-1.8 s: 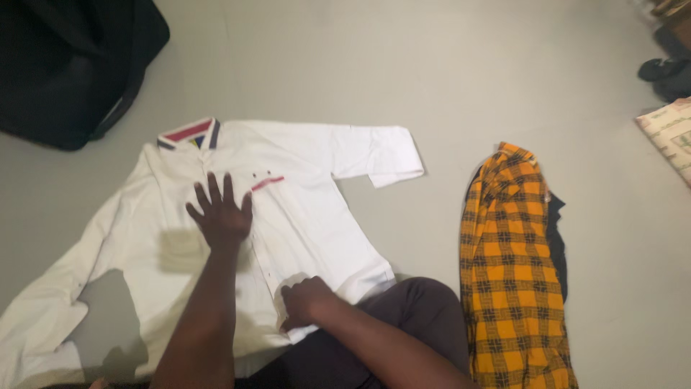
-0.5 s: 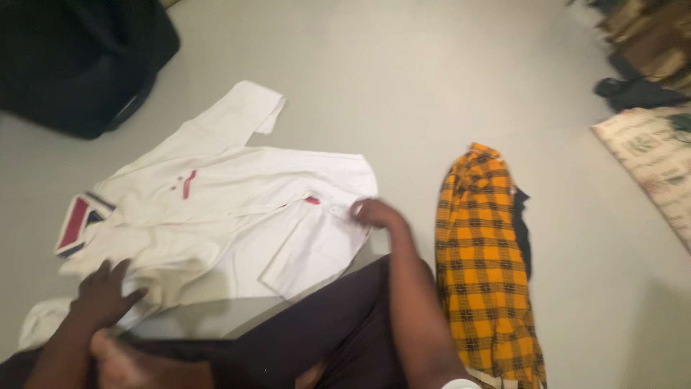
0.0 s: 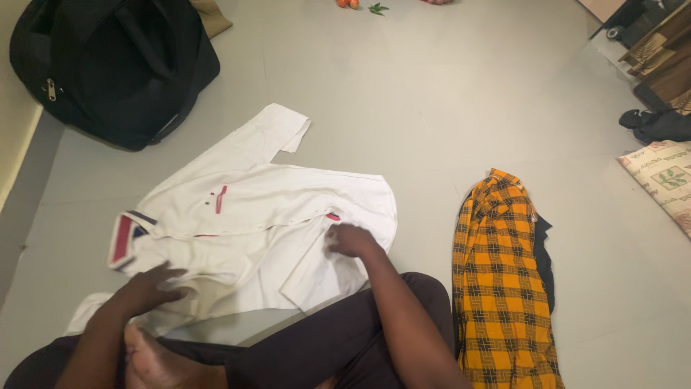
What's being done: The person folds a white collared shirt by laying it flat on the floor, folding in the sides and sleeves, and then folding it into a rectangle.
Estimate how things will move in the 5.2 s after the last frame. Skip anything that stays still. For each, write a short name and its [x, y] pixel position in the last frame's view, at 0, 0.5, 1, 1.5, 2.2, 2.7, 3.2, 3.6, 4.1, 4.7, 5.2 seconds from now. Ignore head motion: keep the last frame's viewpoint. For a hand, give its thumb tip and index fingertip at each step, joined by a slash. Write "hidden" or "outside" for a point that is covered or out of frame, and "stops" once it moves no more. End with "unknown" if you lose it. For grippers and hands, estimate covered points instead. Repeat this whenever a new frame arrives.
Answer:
white collared shirt: [248, 232] [269, 230] [267, 239] [261, 243] [257, 239] [257, 253] [253, 220] [246, 219] [239, 213] [237, 203] [176, 277]
left hand: [187, 291]/[183, 268] [169, 257]/[159, 249] [165, 258]/[146, 227] [169, 253]/[145, 218] [270, 184]/[258, 168] [179, 260]/[178, 233] [183, 251]/[170, 214] [191, 296]/[182, 246] [190, 288]/[189, 239] [124, 240]/[116, 234] [25, 263]/[42, 254]
right hand: [330, 250]/[332, 238] [341, 235]/[343, 218] [455, 186]/[456, 172] [375, 187]/[369, 182] [327, 241]/[327, 221] [340, 205]/[338, 202] [324, 235]/[326, 214] [315, 234]/[327, 194] [345, 196]/[358, 178] [319, 221]/[322, 201] [285, 374]/[290, 363]

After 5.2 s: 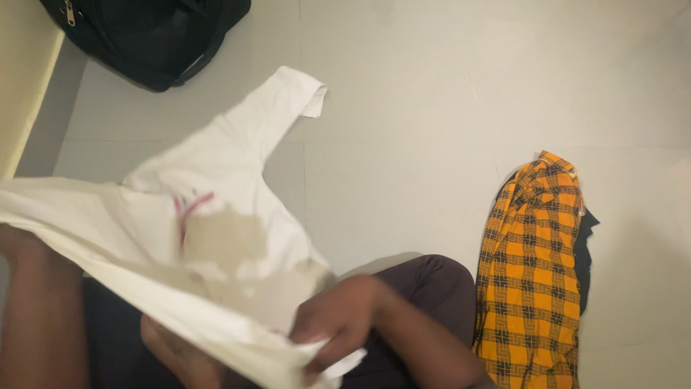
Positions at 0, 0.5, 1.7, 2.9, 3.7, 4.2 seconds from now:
white collared shirt: [205, 243] [305, 153] [303, 193] [301, 193] [299, 191] [310, 196]
left hand: [54, 213]/[71, 203] [284, 109]/[276, 72] [237, 196]/[217, 185] [244, 176]/[229, 145] [251, 188]/[233, 165] [381, 109]/[382, 108]
right hand: [318, 364]/[322, 350] [453, 154]/[455, 146] [395, 190]/[406, 192] [380, 193]/[397, 176] [468, 155]/[471, 153] [450, 165]/[454, 162]

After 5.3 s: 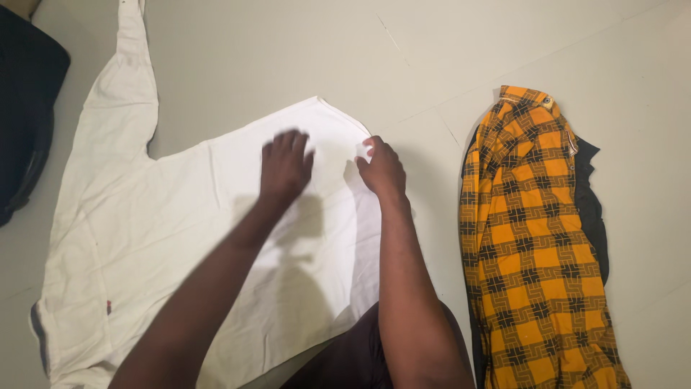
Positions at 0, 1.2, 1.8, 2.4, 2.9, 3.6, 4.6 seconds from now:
white collared shirt: [211, 254] [204, 261] [228, 255] [223, 256] [230, 247] [222, 238] [219, 253]
left hand: [312, 154]/[305, 134] [289, 207]/[268, 185] [285, 143]/[286, 151] [294, 163]/[276, 137] [126, 333]/[80, 307] [152, 344]/[119, 316] [102, 329]/[107, 336]
right hand: [358, 157]/[369, 138] [382, 205]/[399, 180] [378, 185]/[395, 176] [372, 182]/[383, 166] [363, 191]/[382, 158] [339, 189]/[351, 155] [383, 159]/[362, 162]

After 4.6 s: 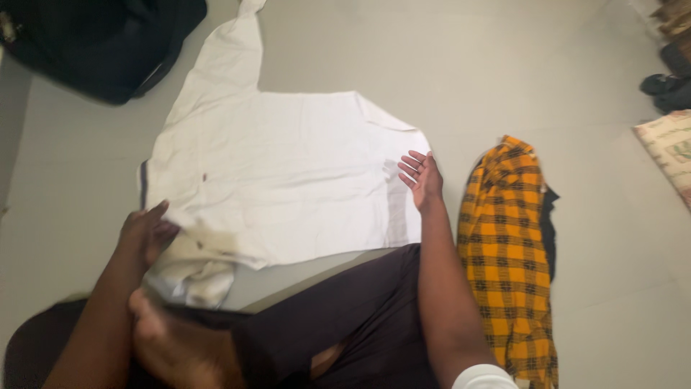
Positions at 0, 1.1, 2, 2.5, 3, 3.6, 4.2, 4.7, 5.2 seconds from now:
white collared shirt: [286, 178] [288, 170] [284, 163] [286, 162] [289, 172] [283, 179] [272, 181] [282, 190] [276, 183]
left hand: [167, 203]/[163, 212] [193, 194]/[171, 166] [180, 209]/[174, 214] [175, 227]/[161, 196] [173, 217]/[162, 205] [190, 224]/[174, 188] [183, 235]/[166, 199] [173, 221]/[129, 201] [153, 222]/[104, 228]
right hand: [431, 154]/[410, 154] [380, 145]/[386, 127] [294, 238]/[297, 216] [406, 210]/[402, 196] [396, 218]/[404, 210] [411, 94]/[408, 89] [361, 176]/[358, 172] [419, 87]/[414, 81] [324, 234]/[327, 223]

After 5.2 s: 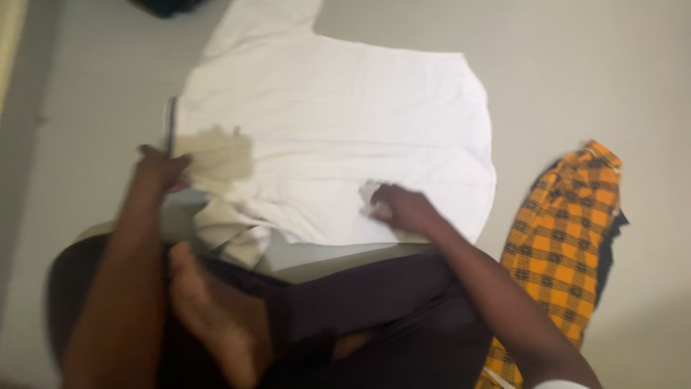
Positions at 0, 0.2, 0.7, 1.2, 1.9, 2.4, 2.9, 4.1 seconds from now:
white collared shirt: [329, 146] [347, 149] [330, 145] [319, 151] [333, 149] [334, 140] [341, 145] [340, 143]
left hand: [188, 158]/[136, 153] [189, 142]/[164, 129] [199, 177]/[209, 152] [191, 186]/[191, 172] [176, 196]/[179, 188] [183, 198]/[180, 188] [198, 174]/[196, 166] [185, 178]/[186, 172]
right hand: [375, 216]/[378, 203] [380, 252]/[368, 217] [453, 214]/[448, 207] [421, 207]/[424, 200] [543, 121]/[552, 115] [472, 128]/[490, 107] [365, 256]/[356, 221] [496, 235]/[493, 229]

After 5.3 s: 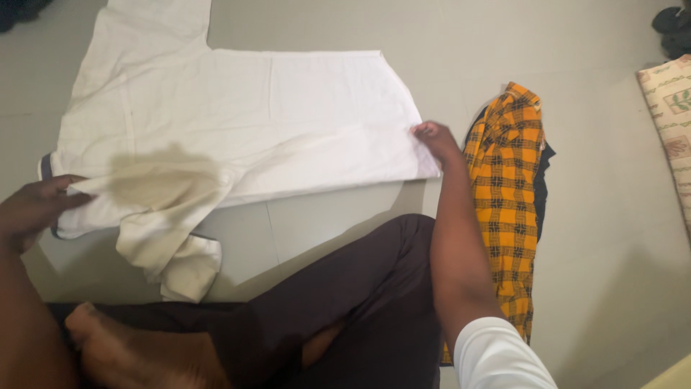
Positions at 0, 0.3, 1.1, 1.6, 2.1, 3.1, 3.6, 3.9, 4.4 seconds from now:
white collared shirt: [243, 135] [242, 136] [250, 135] [254, 128] [250, 119] [245, 129] [267, 125] [266, 124] [256, 126]
left hand: [88, 198]/[91, 186] [87, 188]/[96, 179] [131, 171]/[129, 165] [147, 159]/[130, 151] [117, 160]/[99, 154] [363, 197]/[365, 161] [403, 158]/[397, 156] [404, 185]/[404, 166] [265, 174]/[242, 138]
right hand: [412, 133]/[412, 131] [412, 154]/[417, 144] [243, 272]/[197, 251] [228, 233]/[206, 221] [377, 112]/[373, 109] [418, 146]/[418, 147] [436, 143]/[418, 154] [418, 160]/[428, 139] [419, 146]/[439, 142]

